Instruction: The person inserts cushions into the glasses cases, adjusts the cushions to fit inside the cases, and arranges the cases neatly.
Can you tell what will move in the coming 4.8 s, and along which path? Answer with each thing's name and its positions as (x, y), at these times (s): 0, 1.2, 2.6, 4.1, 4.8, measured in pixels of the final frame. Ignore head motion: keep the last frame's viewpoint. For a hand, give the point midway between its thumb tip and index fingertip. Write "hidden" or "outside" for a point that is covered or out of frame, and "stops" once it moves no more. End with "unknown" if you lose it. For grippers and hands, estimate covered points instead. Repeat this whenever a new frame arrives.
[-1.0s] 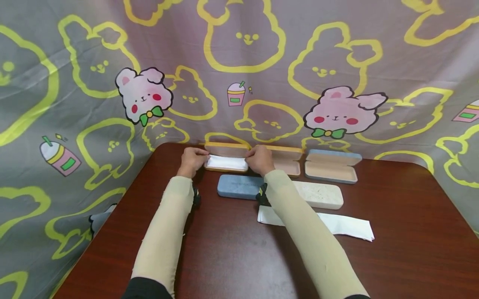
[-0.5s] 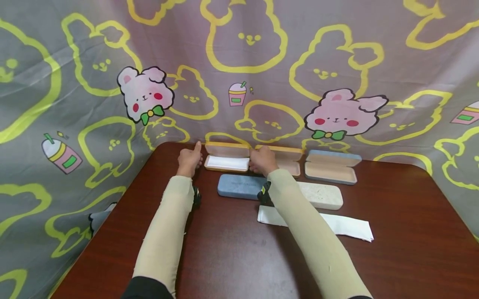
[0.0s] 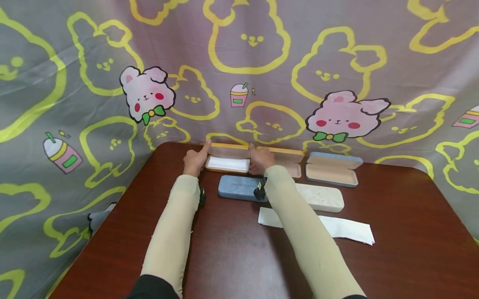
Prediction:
white cloth cushion: (269, 218) (269, 218) (269, 218) (269, 218) (285, 218)
left hand: (203, 148) (206, 153) (201, 156) (263, 197) (268, 210)
right hand: (250, 150) (250, 154) (250, 161) (292, 198) (313, 219)

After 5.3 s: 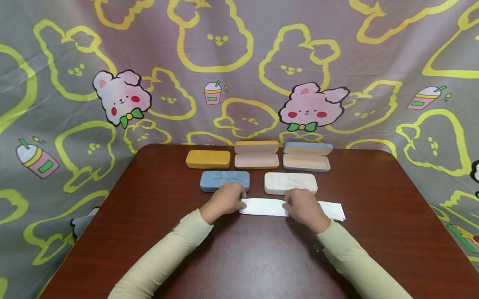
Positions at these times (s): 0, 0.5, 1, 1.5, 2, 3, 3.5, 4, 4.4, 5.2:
white cloth cushion: (264, 207) (265, 208) (266, 202) (265, 193) (263, 179) (258, 160) (258, 158) (257, 161) stops
left hand: (244, 205) (244, 206) (246, 202) (246, 192) (244, 177) (241, 157) (241, 155) (240, 159) stops
right hand: (288, 207) (287, 206) (288, 200) (288, 190) (285, 176) (278, 157) (276, 155) (275, 158) stops

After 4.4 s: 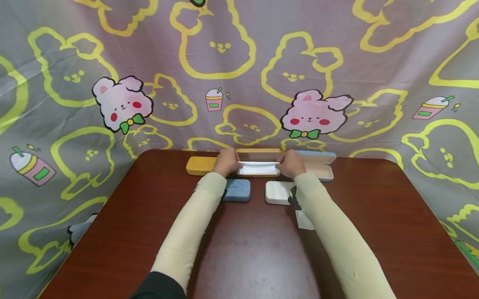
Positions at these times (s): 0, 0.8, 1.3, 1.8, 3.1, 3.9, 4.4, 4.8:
left hand: (241, 167) (239, 165) (237, 158) (238, 155) (239, 161) (239, 164) (240, 166) (257, 176)
right hand: (277, 167) (278, 168) (283, 161) (280, 155) (282, 162) (283, 167) (290, 169) (303, 181)

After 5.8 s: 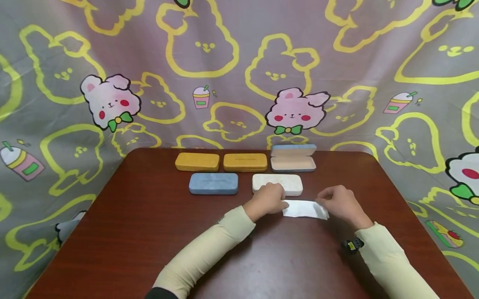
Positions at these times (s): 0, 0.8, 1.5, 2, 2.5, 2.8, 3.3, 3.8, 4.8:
white cloth cushion: (305, 209) (306, 209) (308, 208) (311, 200) (307, 186) (303, 176) (299, 165) (295, 161) (293, 163)
left hand: (282, 205) (284, 204) (288, 204) (290, 197) (287, 183) (285, 173) (283, 162) (277, 160) (276, 161)
right hand: (318, 200) (324, 208) (325, 203) (329, 195) (325, 182) (322, 172) (316, 160) (312, 156) (308, 157)

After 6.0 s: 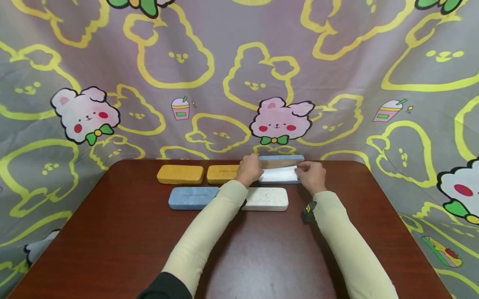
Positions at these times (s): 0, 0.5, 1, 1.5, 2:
left hand: (259, 171) (258, 164) (257, 158) (257, 159) (258, 163)

